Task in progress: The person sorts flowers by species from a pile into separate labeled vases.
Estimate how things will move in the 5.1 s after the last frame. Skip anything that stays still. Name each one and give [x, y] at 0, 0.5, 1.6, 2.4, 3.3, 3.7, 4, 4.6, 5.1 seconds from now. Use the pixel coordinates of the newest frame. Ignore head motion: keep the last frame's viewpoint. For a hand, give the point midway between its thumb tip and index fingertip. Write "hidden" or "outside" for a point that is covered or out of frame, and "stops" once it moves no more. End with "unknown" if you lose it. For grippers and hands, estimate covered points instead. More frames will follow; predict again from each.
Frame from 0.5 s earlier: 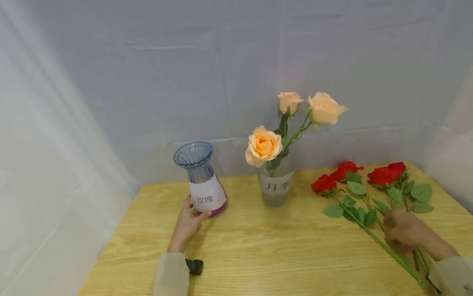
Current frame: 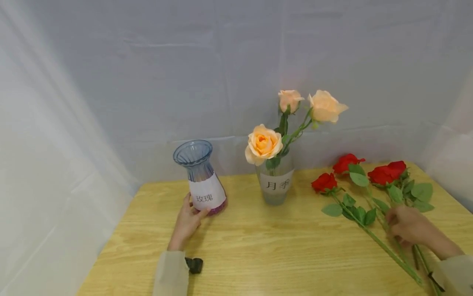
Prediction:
red rose: hidden hidden [392, 158] [388, 156] [375, 158] [365, 159] [360, 160] [348, 159] [338, 160]

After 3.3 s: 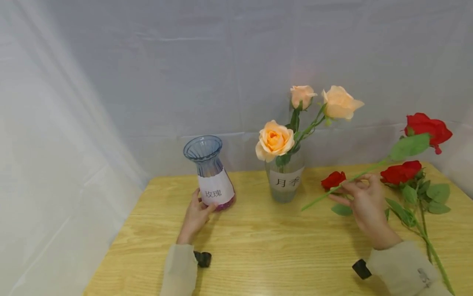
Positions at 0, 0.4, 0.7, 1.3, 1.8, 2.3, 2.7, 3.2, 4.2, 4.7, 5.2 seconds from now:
red rose: [393, 157] [383, 158] [377, 159] [365, 158] [353, 158] [345, 159] [341, 156] [312, 143] [235, 119] [219, 135] [219, 135]
right hand: [338, 178] [324, 177] [320, 176] [301, 170] [285, 166] [272, 161] [263, 152] [240, 144] [215, 152] [236, 177] [265, 189]

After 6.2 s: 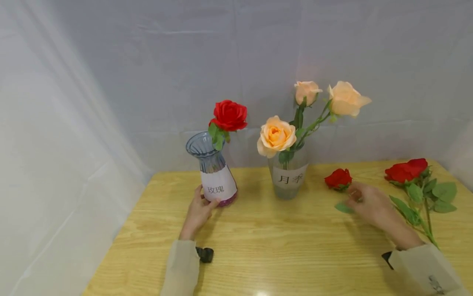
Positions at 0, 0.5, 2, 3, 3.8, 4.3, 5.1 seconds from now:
red rose: [344, 191] [344, 191] [369, 195] [378, 169] [378, 157] [382, 155] [372, 149]
right hand: [335, 195] [355, 202] [371, 215] [354, 194] [338, 181] [327, 173] [308, 163]

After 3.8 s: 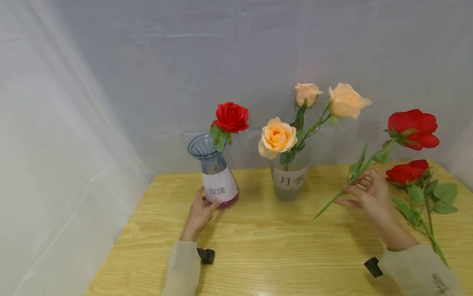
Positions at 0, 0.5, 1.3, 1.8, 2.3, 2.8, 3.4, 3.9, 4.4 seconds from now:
red rose: [378, 157] [382, 155] [372, 150] [360, 149] [341, 141] [307, 132] [233, 112] [197, 134] [201, 149]
right hand: [339, 182] [328, 174] [309, 164] [294, 156] [274, 144] [243, 135] [210, 135] [202, 150] [231, 168]

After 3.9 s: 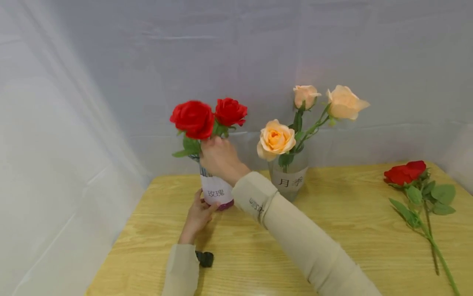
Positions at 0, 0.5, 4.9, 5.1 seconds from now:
red rose: [196, 136] [200, 150] stops
red rose: [414, 206] [414, 206] [421, 180] [420, 177]
right hand: [200, 152] [230, 170] [407, 210] [402, 206]

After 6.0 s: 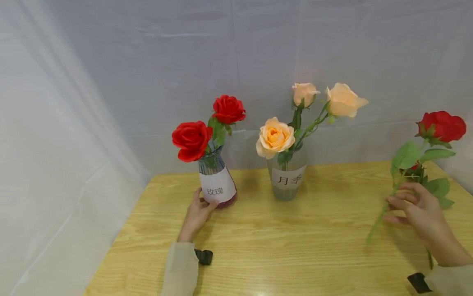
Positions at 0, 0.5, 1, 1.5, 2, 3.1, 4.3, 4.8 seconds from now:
red rose: [411, 166] [393, 163] [388, 159] [385, 158] [382, 153] [369, 155] [333, 150] [292, 136]
right hand: [377, 191] [363, 188] [351, 183] [338, 180] [329, 171] [302, 160] [260, 140] [234, 138]

